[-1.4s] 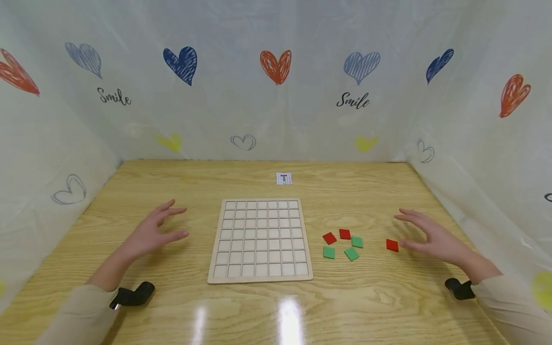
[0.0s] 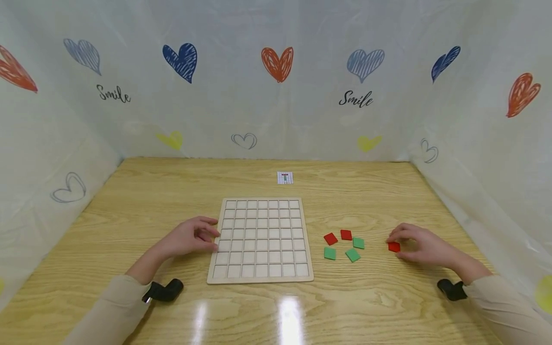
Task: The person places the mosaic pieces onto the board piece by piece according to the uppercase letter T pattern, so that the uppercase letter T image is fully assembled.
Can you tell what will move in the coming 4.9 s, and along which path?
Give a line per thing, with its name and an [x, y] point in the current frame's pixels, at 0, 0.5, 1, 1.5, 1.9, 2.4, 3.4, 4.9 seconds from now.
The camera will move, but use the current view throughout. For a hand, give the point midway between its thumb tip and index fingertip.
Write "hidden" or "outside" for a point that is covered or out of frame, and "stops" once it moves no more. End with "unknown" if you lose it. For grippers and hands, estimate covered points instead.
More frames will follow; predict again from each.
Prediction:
red square mosaic tile: [394, 246] [392, 245] [384, 240] [373, 234] [364, 231] [353, 227] [335, 221] [306, 220]
right hand: [392, 253] [390, 251] [380, 245] [370, 239] [360, 235] [349, 231] [332, 225] [301, 224]

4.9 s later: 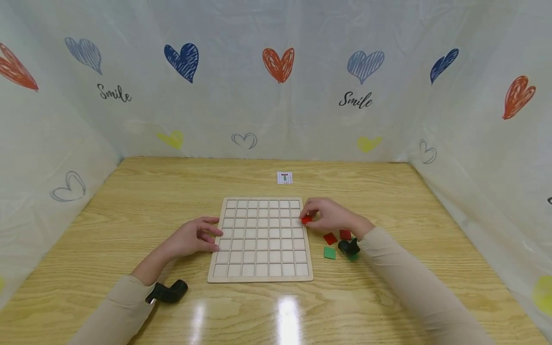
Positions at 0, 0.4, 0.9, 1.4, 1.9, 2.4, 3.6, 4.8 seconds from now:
red square mosaic tile: [306, 219] [296, 218] [285, 218] [274, 217] [264, 216] [257, 213] [251, 212] [252, 212]
right hand: [302, 224] [292, 223] [279, 223] [268, 223] [258, 221] [250, 217] [246, 216] [260, 225]

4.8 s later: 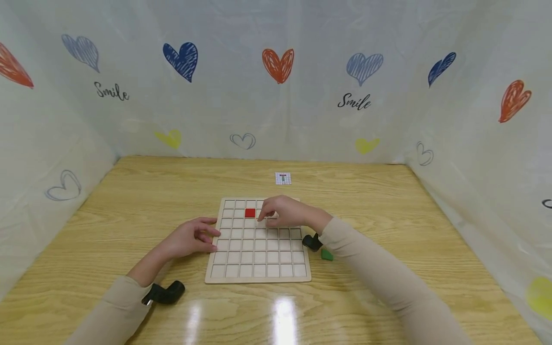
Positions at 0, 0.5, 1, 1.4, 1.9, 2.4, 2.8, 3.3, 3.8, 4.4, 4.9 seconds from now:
red square mosaic tile: hidden hidden hidden hidden hidden hidden [344, 233] [344, 234] [342, 234] [339, 233] [331, 228]
right hand: [259, 225] [270, 229] [283, 230] [294, 232] [309, 233] [324, 237] [333, 240] [340, 243] [341, 243] [336, 238] [328, 233]

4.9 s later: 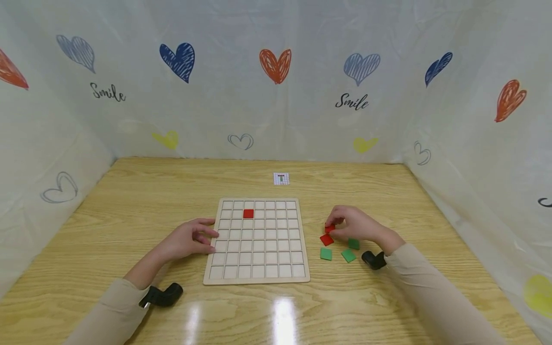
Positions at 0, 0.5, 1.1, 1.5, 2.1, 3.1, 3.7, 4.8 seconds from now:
red square mosaic tile: [329, 228] [320, 224] [307, 223] [298, 223] [285, 221] [266, 217] [260, 213] [259, 213]
right hand: [326, 233] [316, 230] [303, 228] [294, 228] [279, 225] [261, 221] [254, 217] [254, 218]

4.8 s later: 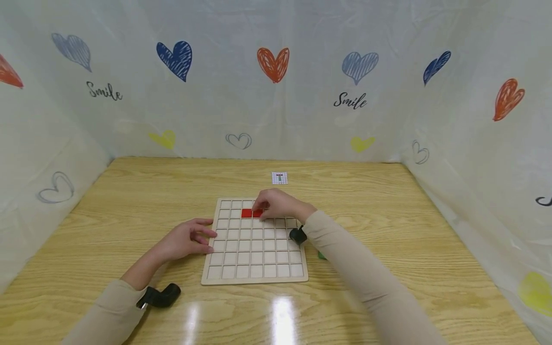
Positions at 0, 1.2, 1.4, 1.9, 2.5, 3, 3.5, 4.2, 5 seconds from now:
red square mosaic tile: [325, 239] [325, 239] [325, 239] [325, 239] [325, 239] [325, 239] [325, 238] [323, 237] [313, 225]
right hand: [252, 217] [272, 228] [279, 227] [299, 230] [317, 239] [326, 245] [328, 247] [323, 242] [312, 230]

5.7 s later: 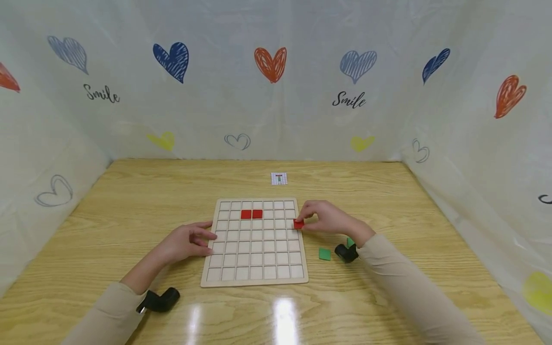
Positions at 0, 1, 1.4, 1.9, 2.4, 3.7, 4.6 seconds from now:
red square mosaic tile: [298, 223] [281, 217] [273, 215] [268, 213] stops
right hand: [297, 228] [279, 219] [272, 218] [266, 217] [264, 216] [281, 230] [295, 244]

